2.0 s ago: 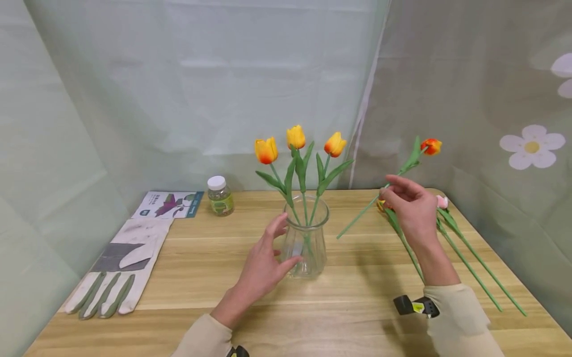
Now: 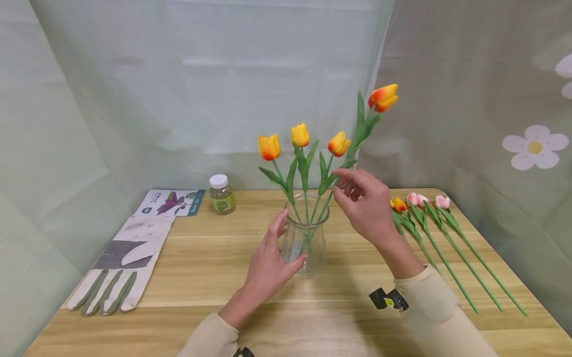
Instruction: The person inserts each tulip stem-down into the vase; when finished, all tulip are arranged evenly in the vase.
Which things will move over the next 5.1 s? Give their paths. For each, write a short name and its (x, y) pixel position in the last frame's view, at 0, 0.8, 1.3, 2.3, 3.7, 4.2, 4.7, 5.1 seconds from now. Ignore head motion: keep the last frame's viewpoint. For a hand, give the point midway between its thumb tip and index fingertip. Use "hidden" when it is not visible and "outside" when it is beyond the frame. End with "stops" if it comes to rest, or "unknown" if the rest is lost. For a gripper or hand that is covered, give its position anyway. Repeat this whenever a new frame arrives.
orange-yellow tulip: (348, 164) (327, 184) (327, 193) stops
right hand: (323, 182) (310, 202) (314, 206) (390, 207) (397, 244) (393, 247) (381, 243) (378, 238)

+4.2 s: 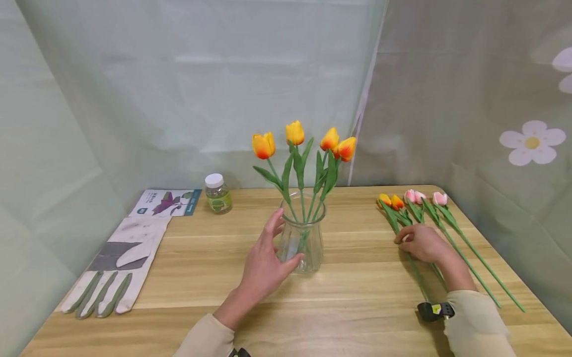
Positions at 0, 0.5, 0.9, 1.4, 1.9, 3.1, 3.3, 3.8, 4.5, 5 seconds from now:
orange-yellow tulip: (399, 237) (392, 239) (391, 237) (385, 228) (382, 222) (385, 200) (385, 195) (386, 192) (390, 179) (392, 167)
right hand: (390, 245) (378, 241) (376, 236) (373, 227) (370, 224) (368, 202) (368, 196) (371, 189) (374, 178) (366, 170)

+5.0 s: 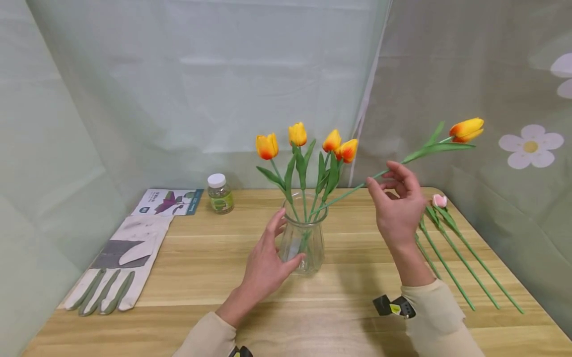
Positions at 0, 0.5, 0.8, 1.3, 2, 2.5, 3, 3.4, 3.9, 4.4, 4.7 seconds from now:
orange-yellow tulip: (393, 169) (376, 161) (353, 165) (321, 177) (307, 192) stops
right hand: (368, 171) (348, 171) (328, 177) (303, 190) (295, 201) (317, 199) (349, 201) (373, 204) (397, 217) (406, 235) (407, 241)

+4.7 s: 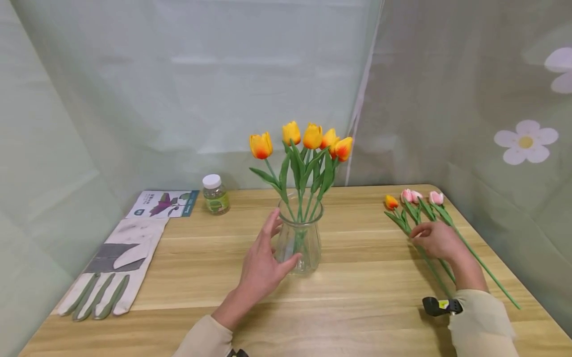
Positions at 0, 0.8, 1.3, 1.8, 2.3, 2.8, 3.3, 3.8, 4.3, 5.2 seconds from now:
orange-yellow tulip: (416, 244) (411, 241) (404, 240) (395, 234) (391, 225) (391, 220) (387, 214) (384, 203) (380, 196) (376, 178)
right hand: (404, 239) (399, 245) (389, 239) (381, 231) (379, 224) (377, 220) (373, 211) (372, 196) (369, 189) (364, 172)

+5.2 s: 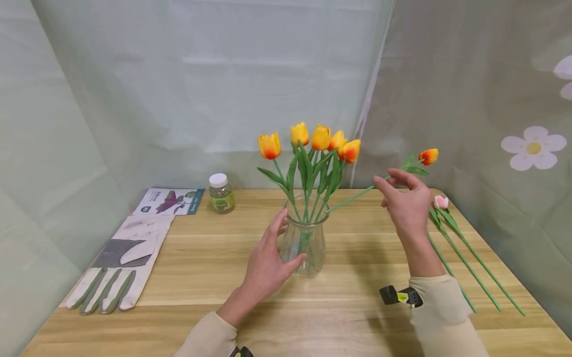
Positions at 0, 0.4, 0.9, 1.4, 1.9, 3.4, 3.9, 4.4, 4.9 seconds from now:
orange-yellow tulip: (383, 180) (388, 172) (390, 168) (373, 165) (338, 176) (299, 200) stops
right hand: (371, 175) (370, 168) (364, 170) (346, 175) (315, 187) (293, 210) (316, 200) (352, 203) (402, 216)

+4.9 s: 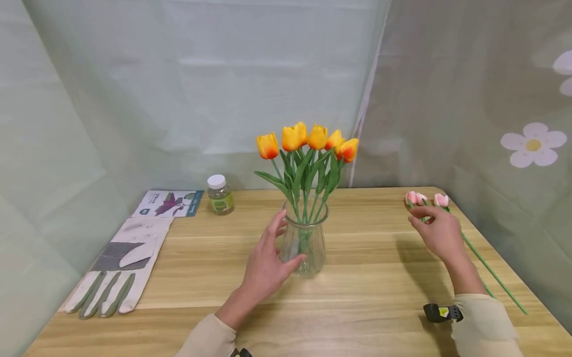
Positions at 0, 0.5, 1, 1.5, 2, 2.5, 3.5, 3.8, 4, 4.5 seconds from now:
pink tulip: (414, 208) (414, 208) (414, 208) (442, 237) (440, 237) (435, 232) (431, 218) (429, 212) (427, 210) (422, 205)
right hand: (402, 215) (417, 227) (422, 241) (422, 243) (417, 243) (411, 236) (406, 220) (405, 218) (403, 216) (396, 208)

